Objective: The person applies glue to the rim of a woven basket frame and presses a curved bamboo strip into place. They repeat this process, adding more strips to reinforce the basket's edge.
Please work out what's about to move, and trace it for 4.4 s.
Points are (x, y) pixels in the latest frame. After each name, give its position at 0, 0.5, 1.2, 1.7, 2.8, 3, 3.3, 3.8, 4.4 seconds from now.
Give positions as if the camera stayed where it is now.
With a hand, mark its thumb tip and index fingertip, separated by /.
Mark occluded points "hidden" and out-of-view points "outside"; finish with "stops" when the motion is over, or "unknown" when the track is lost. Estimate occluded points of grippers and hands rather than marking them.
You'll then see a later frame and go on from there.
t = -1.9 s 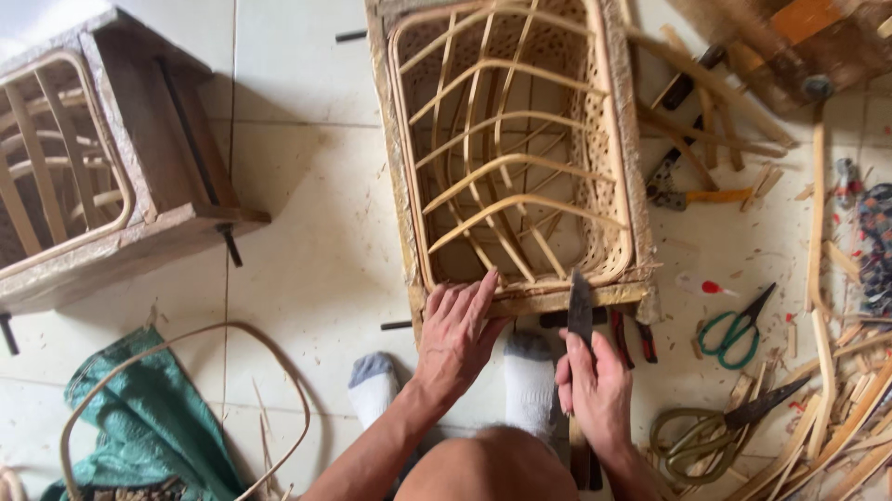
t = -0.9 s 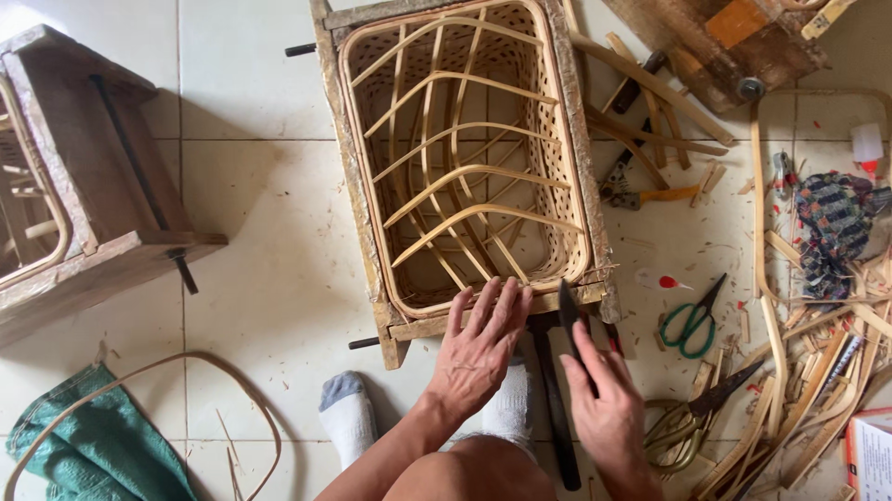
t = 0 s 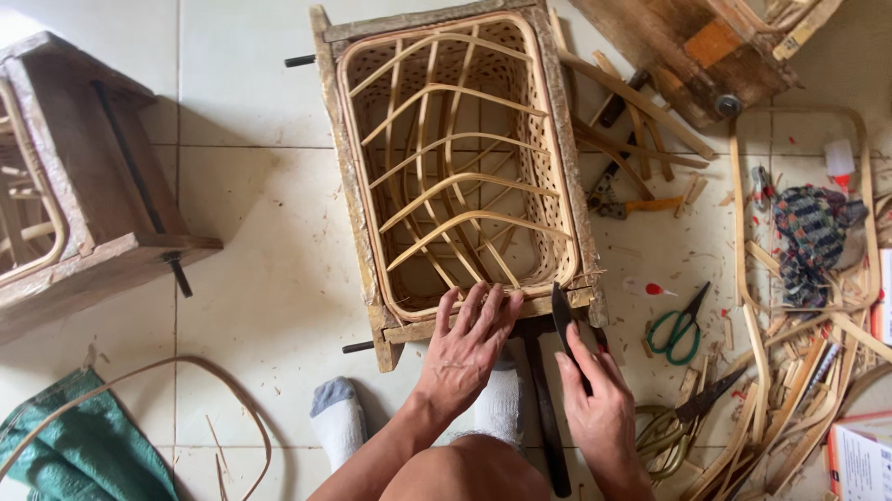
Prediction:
dark-bladed knife: (564, 323) (603, 327) (597, 316) (525, 304) (693, 394) (696, 392) (705, 385) (705, 385) hidden
pale wooden mold with woven basket: (460, 164) (460, 164) (488, 167) (485, 163) (486, 152) (486, 152) (486, 152) (486, 152) (502, 151)
left hand: (490, 336)/(517, 290) (481, 330)/(511, 287) (419, 320)/(398, 292) (409, 305)/(398, 284) (491, 329)/(503, 282) (477, 345)/(494, 301) (466, 355)/(471, 312) (456, 340)/(467, 303) (469, 338)/(449, 309)
right hand: (561, 348)/(572, 315) (605, 362)/(620, 327) (606, 346)/(597, 343) (538, 333)/(526, 327) (657, 378)/(688, 353) (654, 385)/(683, 360) (637, 376)/(661, 349) (644, 355)/(644, 340) (544, 316)/(540, 299)

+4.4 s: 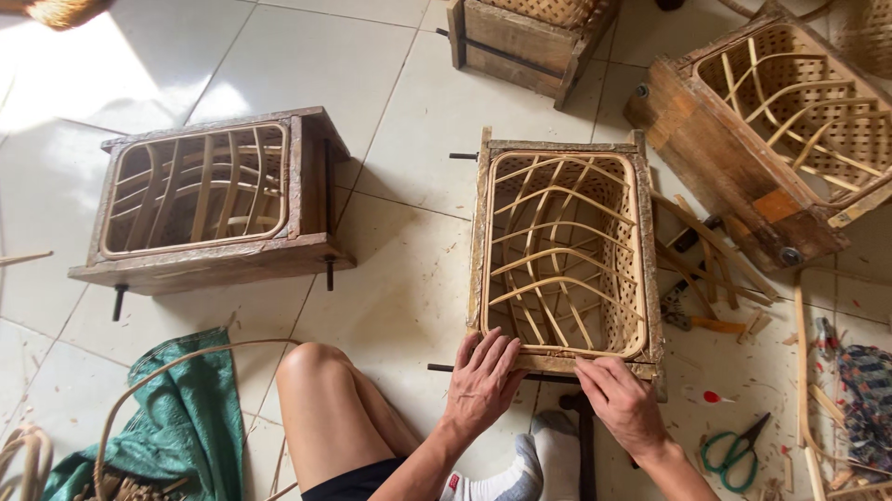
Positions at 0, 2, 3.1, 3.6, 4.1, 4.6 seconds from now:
pale wooden mold with woven basket: (564, 257) (570, 303) (349, 251) (272, 205) (253, 176) (253, 176)
bunch of short bamboo strips: (708, 264) (708, 264) (708, 264) (708, 264) (708, 264) (671, 277)
left hand: (522, 372)/(514, 339) (498, 200)/(498, 183) (254, 285)/(235, 283) (406, 274)/(379, 239) (386, 274)/(375, 272) (352, 258)/(339, 250)

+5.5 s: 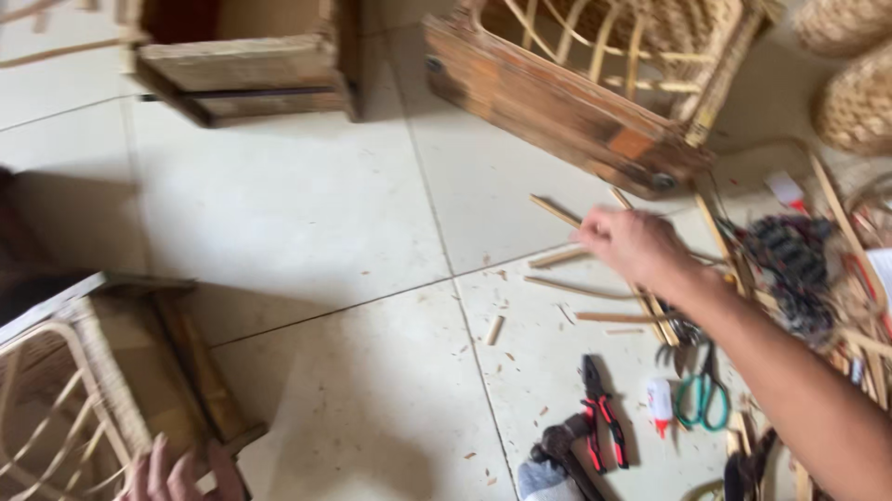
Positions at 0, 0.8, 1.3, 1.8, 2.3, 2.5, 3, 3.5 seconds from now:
brown orange-patched mold with woven basket: (592, 70) (592, 70) (592, 70) (592, 70) (545, 21) (544, 45) (531, 143) (500, 316)
bunch of short bamboo strips: (613, 264) (586, 276) (586, 276) (598, 281) (567, 304) stops
orange-handled pruning shears: (686, 334) (700, 353) stops
small glue bottle with red cap: (659, 402) (724, 375) hidden hidden hidden hidden hidden hidden
left hand: (224, 435)/(199, 440) (220, 418)/(189, 422) (206, 441)/(175, 447) (221, 433)/(194, 436) (222, 439)/(201, 434) (215, 441)/(196, 437) (203, 450)/(177, 442) (445, 343)/(411, 276)
right hand: (591, 249)/(601, 243) (723, 387)/(733, 375) (549, 250)/(568, 210) (533, 299)/(528, 278) (458, 98)/(484, 26) (460, 110)/(483, 62) (494, 239)/(504, 203) (555, 357)/(595, 296)

